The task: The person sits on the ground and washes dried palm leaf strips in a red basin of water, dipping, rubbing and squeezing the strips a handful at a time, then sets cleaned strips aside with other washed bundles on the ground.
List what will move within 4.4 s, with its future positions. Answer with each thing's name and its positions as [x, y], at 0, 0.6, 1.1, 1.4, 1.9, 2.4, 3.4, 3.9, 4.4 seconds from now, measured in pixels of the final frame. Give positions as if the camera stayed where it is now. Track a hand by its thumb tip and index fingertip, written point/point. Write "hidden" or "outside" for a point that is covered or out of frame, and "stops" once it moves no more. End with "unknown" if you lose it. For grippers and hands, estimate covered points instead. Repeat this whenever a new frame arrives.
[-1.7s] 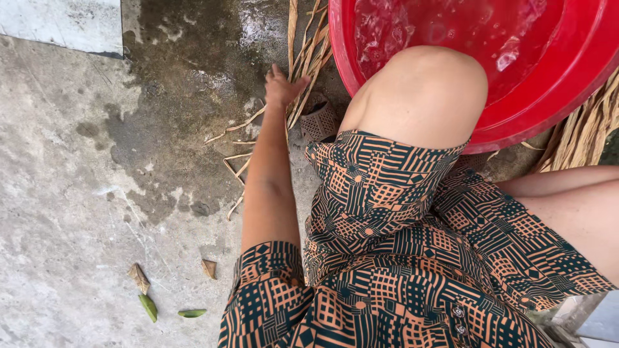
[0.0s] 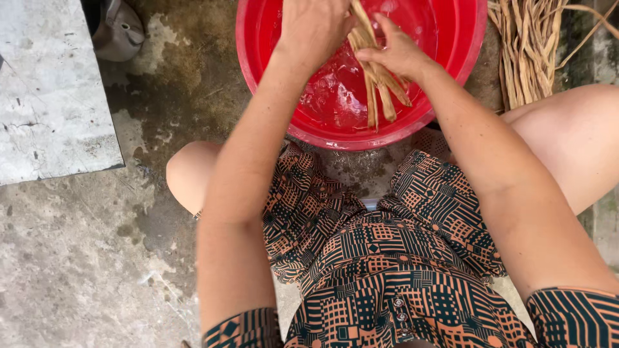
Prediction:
handful of dried palm leaf strips: [369, 48] [321, 43] [324, 44] [314, 41] [315, 36] [320, 43] [314, 36] [313, 48] [309, 48]
left hand: [345, 22]/[338, 5] [357, 102]/[348, 90] [348, 98]/[343, 94] [354, 73]/[347, 67] [358, 70]/[362, 81] [288, 73]/[298, 69] [323, 82]/[332, 85] [280, 57]/[293, 53] [292, 53]/[302, 54]
right hand: [357, 50]/[373, 17] [346, 89]/[347, 88] [357, 88]/[362, 86] [364, 44]/[364, 49] [374, 20]/[369, 40] outside [333, 38]/[322, 51] [400, 28]/[386, 39] [366, 73]/[377, 72]

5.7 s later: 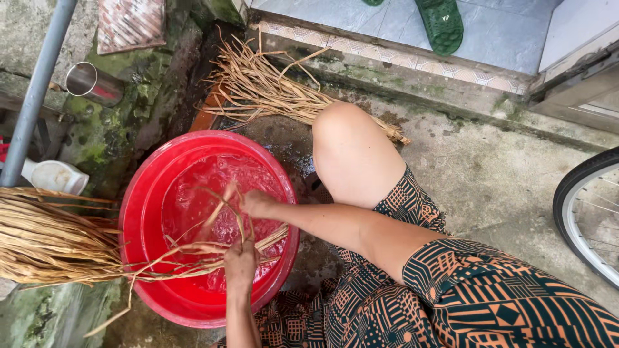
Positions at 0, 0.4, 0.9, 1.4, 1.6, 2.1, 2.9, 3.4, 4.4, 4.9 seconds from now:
handful of dried palm leaf strips: [215, 253] [213, 260] [206, 257] [198, 266] [198, 265] [211, 266] [200, 274] [209, 257] [223, 257] outside
left hand: [246, 237]/[253, 238] [208, 261]/[215, 257] [189, 293]/[200, 291] [209, 284]/[216, 281] [203, 301]/[215, 295] outside [211, 275]/[213, 263] [239, 251]/[240, 256] [245, 267]/[254, 267] outside/[142, 337]
right hand: [231, 201]/[242, 211] [217, 165]/[215, 176] [229, 164]/[226, 174] [190, 242]/[194, 257] [217, 205]/[213, 204] [238, 180]/[234, 184] [238, 219]/[240, 220] [212, 238]/[216, 243] [224, 214]/[229, 221] [244, 253]/[250, 250]

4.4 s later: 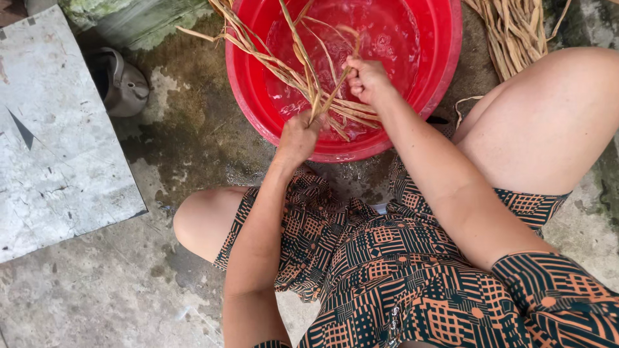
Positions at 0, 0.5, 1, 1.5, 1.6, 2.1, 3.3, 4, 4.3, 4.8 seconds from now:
handful of dried palm leaf strips: [308, 87] [201, 95] [236, 84] [257, 72] [264, 74] [282, 62] [330, 74] [307, 86] [307, 84] [211, 93]
left hand: [320, 115]/[323, 122] [212, 90]/[214, 76] [248, 81]/[253, 73] [275, 85]/[279, 79] [286, 88]/[292, 84] [304, 87]/[306, 79] [340, 117]/[334, 120] [315, 113]/[311, 118] [319, 114]/[319, 122] [217, 104]/[233, 113]
right hand: [341, 54]/[339, 64] [318, 103]/[324, 106] [317, 128]/[320, 126] [355, 98]/[358, 99] [354, 70]/[356, 75] [302, 85]/[300, 92] [339, 62]/[332, 74] [321, 64]/[302, 73] [317, 75]/[308, 82] [411, 13]/[387, 19]

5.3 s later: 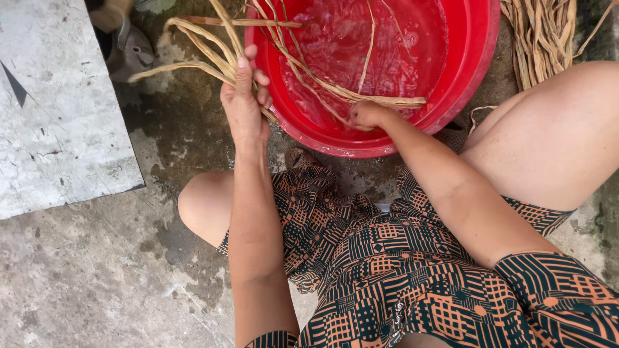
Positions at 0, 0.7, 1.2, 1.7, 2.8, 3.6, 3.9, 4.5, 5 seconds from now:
handful of dried palm leaf strips: [224, 60] [282, 57] [296, 60] [323, 67] [220, 75] [308, 56] [339, 76] [232, 77] [189, 81]
left hand: [242, 60]/[254, 49] [315, 68]/[319, 72] [332, 79]/[331, 74] [348, 115]/[343, 125] [238, 70]/[244, 56] [332, 88]/[326, 91] [355, 125]/[350, 128] [260, 113]/[257, 121] [215, 96]/[213, 80]
right hand: [347, 124]/[346, 127] [325, 71]/[326, 91] [347, 56]/[334, 81] [398, 39]/[390, 50] [370, 90]/[374, 88] [324, 78]/[322, 84] [350, 66]/[350, 72] [440, 19]/[434, 26] [388, 47]/[392, 34]

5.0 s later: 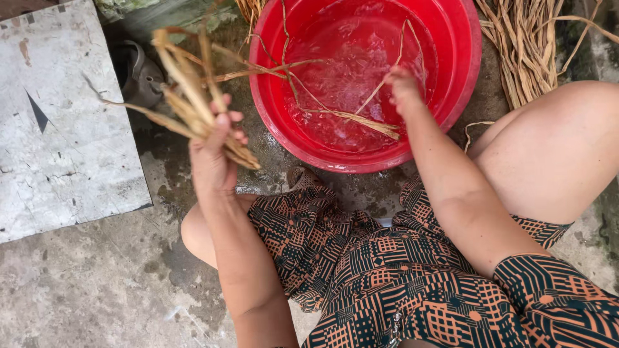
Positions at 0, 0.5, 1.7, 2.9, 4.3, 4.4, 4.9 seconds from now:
handful of dried palm leaf strips: [198, 104] [250, 93] [312, 89] [211, 95] [262, 87] [263, 87] [283, 89]
left hand: [222, 117]/[220, 103] [275, 96]/[280, 90] [324, 121]/[325, 127] [234, 95]/[227, 75] [292, 95]/[294, 87] [290, 97]/[292, 90] [308, 99]/[314, 97]
right hand: [383, 71]/[386, 59] [379, 79]/[379, 73] [374, 72]/[375, 71] [351, 138]/[353, 135] [364, 104]/[361, 109] [381, 86]/[378, 87] [360, 108]/[358, 104]

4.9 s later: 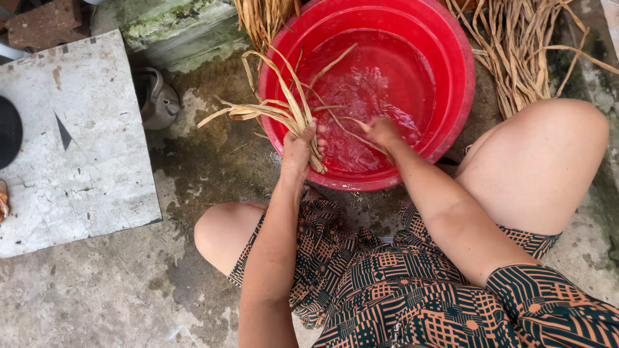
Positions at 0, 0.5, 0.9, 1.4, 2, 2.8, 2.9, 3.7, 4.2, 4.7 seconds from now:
handful of dried palm leaf strips: [290, 111] [305, 107] [313, 105] [286, 125] [222, 124] [303, 102] [311, 102] [306, 120] [306, 121] [360, 122]
left hand: [313, 120]/[319, 119] [330, 126]/[328, 119] [331, 128]/[332, 123] [302, 147]/[308, 140] [235, 118]/[239, 112] [325, 117]/[323, 115] [329, 119]/[327, 115] [318, 145]/[325, 146] [322, 137]/[329, 152] [369, 172]/[358, 181]
right hand: [363, 129]/[361, 126] [325, 107]/[325, 107] [325, 113]/[323, 124] [399, 83]/[395, 89] [342, 143]/[350, 133] [325, 111]/[323, 116] [325, 111]/[327, 119] [404, 75]/[397, 88] [321, 117]/[313, 128] [349, 99]/[345, 106]

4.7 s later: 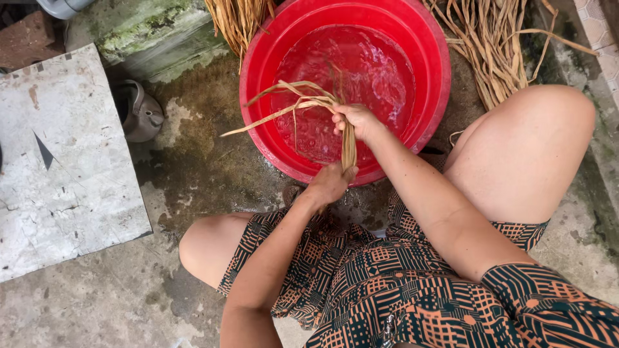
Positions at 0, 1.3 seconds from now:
handful of dried palm leaf strips: [343, 118] [360, 131]
left hand: [356, 167]/[347, 177] [331, 182]/[327, 181]
right hand: [330, 96]/[327, 104] [372, 78]/[368, 84]

